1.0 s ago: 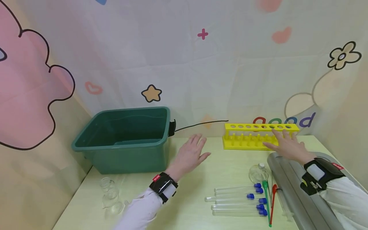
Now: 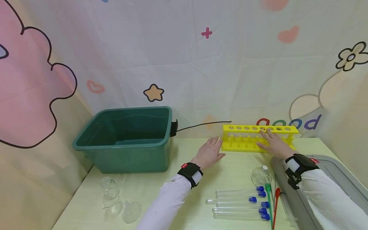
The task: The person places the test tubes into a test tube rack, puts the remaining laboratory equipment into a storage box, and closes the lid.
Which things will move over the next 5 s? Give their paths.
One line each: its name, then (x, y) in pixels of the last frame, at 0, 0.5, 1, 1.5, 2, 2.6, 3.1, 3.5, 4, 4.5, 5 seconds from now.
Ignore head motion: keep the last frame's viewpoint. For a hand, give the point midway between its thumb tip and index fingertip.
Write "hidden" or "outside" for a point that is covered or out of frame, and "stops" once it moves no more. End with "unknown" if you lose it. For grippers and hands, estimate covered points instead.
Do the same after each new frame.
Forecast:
yellow test tube rack: (259, 138) (241, 141) (228, 144) (220, 146) (213, 152) (212, 158) (211, 166) (213, 169) (213, 174) stops
left hand: (223, 145) (219, 142) (207, 142) (198, 145) (193, 149) (190, 156) (188, 162) (180, 158) (178, 160) stops
right hand: (256, 136) (240, 140) (232, 141) (243, 139) (239, 146) (240, 152) (241, 159) (242, 162) (244, 166) (245, 168) (248, 179)

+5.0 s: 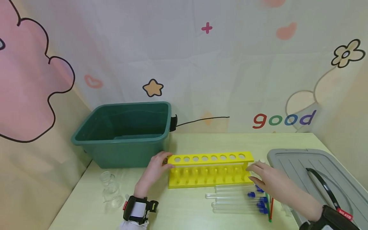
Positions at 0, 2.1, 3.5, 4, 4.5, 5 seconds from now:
clear test tube with blue cap: (240, 211) (245, 228) (245, 220) (244, 212) (226, 187) (203, 161)
left hand: (177, 157) outside (252, 220) (248, 213) (228, 186) (206, 158)
right hand: (246, 172) (239, 156) stops

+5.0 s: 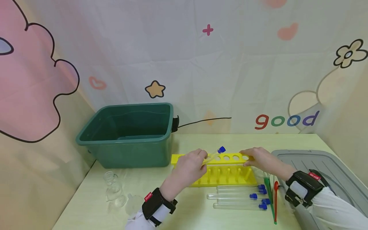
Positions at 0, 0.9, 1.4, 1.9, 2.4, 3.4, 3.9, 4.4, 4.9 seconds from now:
clear test tube with blue cap: (205, 162) (182, 145) (180, 150) (179, 156) (179, 159) (179, 161) stops
left hand: (207, 158) (186, 139) (185, 144) (184, 149) (184, 152) (184, 153) (183, 149) (189, 147) (219, 160)

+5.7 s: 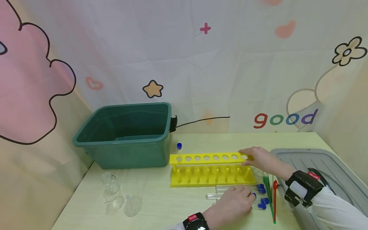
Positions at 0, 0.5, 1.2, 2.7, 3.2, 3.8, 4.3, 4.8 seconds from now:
clear test tube with blue cap: (239, 206) (239, 207) (239, 207) (222, 185) (198, 154) (189, 146) (187, 151) (187, 153)
left hand: (251, 198) (252, 199) (253, 202) (233, 180) (209, 146) (197, 138) (193, 140) (191, 141)

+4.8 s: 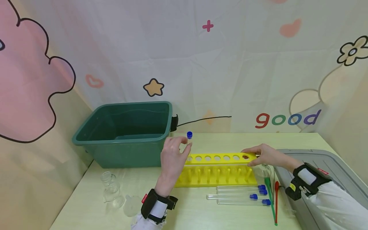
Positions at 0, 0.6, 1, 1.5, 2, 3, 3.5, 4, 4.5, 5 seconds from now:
clear test tube with blue cap: (188, 153) (187, 156) (187, 157) (188, 160) stops
left hand: (192, 141) (190, 144) (190, 144) (189, 147) (190, 148) (220, 153) (243, 183) (250, 194) (250, 195) (251, 197)

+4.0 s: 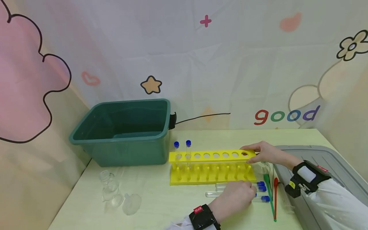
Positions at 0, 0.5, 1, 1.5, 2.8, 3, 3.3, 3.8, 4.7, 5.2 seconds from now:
clear test tube with blue cap: (243, 199) (243, 199) (244, 203) (242, 206) (221, 168) (216, 160) (207, 155) (197, 153) (196, 155) (197, 157)
left hand: (249, 191) (249, 192) (250, 195) (248, 200) (227, 161) (221, 154) (213, 146) (202, 143) (199, 145) (200, 147)

